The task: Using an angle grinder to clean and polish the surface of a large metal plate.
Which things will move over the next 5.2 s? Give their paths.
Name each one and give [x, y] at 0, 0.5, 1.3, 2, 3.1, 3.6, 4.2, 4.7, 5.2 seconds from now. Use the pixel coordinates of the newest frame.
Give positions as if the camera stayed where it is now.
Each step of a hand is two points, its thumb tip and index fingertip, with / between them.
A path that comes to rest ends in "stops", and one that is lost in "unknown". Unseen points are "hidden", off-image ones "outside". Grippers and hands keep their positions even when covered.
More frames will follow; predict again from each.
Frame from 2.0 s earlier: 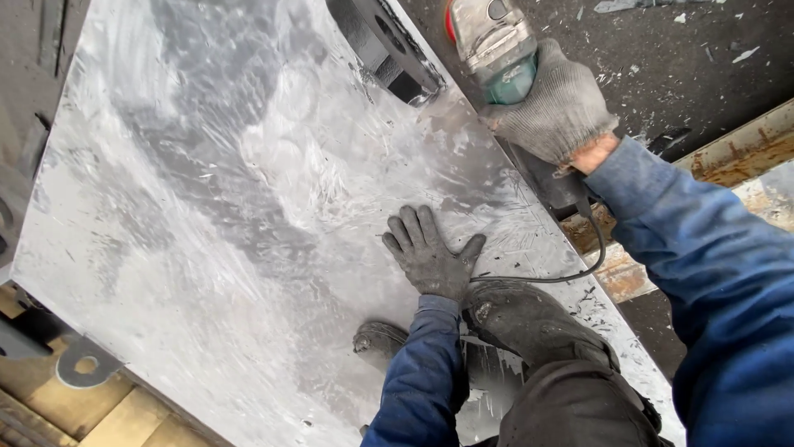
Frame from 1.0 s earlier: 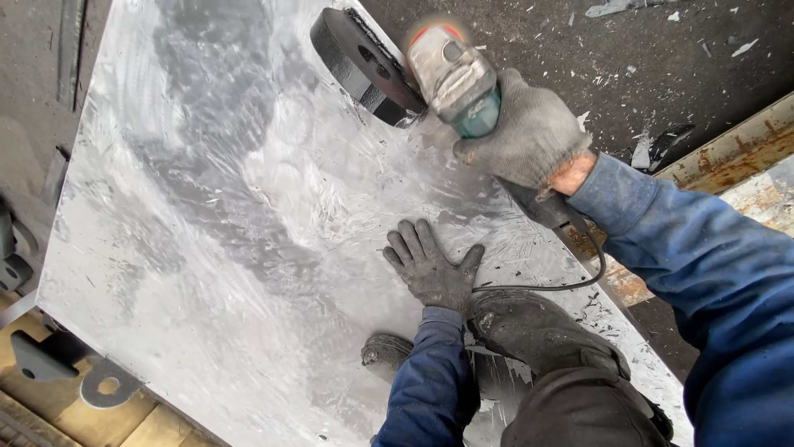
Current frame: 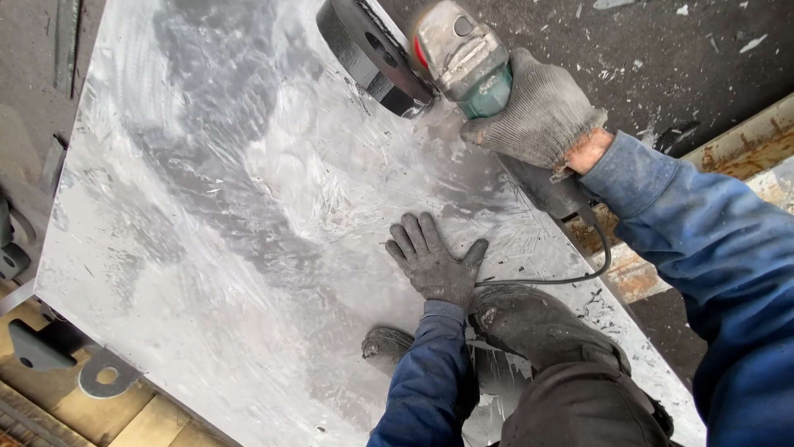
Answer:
teal angle grinder with red brush: [485, 96] [476, 94] [547, 93] [511, 93] [512, 73] [509, 76] [523, 95] [497, 61] [446, 12]
left hand: [489, 239]/[421, 213] [488, 238]/[421, 214] [514, 242]/[479, 188] [506, 205]/[451, 182] [437, 221]/[387, 206] [437, 221]/[386, 205] [436, 219]/[384, 203] [431, 218]/[381, 204] [429, 217]/[380, 203]
right hand: [473, 134]/[500, 72] [463, 137]/[491, 76] [551, 96]/[509, 86] [485, 128]/[505, 93] [498, 113]/[503, 76] [483, 114]/[498, 73] [501, 135]/[516, 92] [486, 110]/[489, 58] [441, 63]/[445, 18]

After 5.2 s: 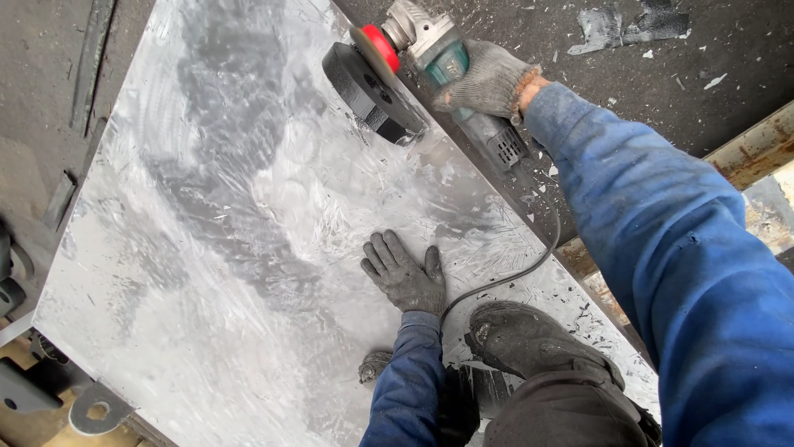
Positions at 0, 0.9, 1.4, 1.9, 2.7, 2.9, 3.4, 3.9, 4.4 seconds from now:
teal angle grinder with red brush: [449, 66] [461, 76] [431, 40] [449, 56] [426, 43] [428, 49] [455, 69] [471, 92] [488, 123]
right hand: [445, 107]/[448, 70] [457, 119]/[456, 77] [430, 78]/[436, 37] [449, 94]/[450, 51] [422, 81]/[427, 44] [430, 88]/[434, 52] [449, 111]/[453, 67] [463, 131]/[469, 88] [471, 154]/[483, 114]

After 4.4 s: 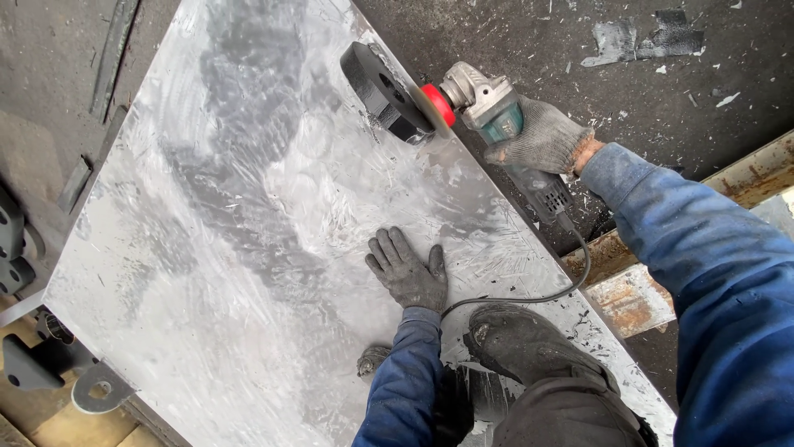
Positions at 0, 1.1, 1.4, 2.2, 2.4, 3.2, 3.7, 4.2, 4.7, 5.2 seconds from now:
teal angle grinder with red brush: [501, 127] [462, 66] [449, 52] [500, 108] [496, 105] [498, 119] [497, 126] [491, 133] stops
right hand: [483, 157]/[496, 118] [465, 104]/[466, 81] [450, 91]/[455, 66] [500, 148]/[496, 118] [495, 142]/[494, 110] [478, 151]/[487, 125] [478, 159]/[488, 132] [472, 160]/[481, 132] [476, 162]/[488, 135] [474, 164]/[490, 132]

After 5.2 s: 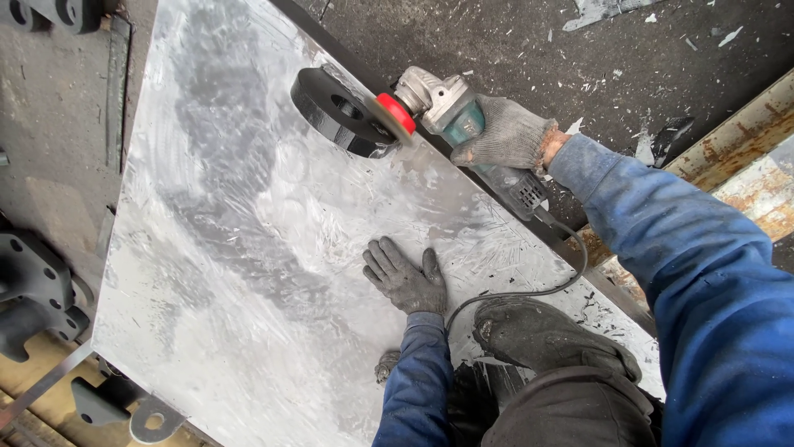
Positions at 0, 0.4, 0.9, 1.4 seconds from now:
teal angle grinder with red brush: [463, 127] [496, 145] [553, 182] [554, 180]
right hand: [447, 162]/[462, 124] [496, 177]/[479, 125] [535, 212]/[548, 179] [539, 215]/[545, 176]

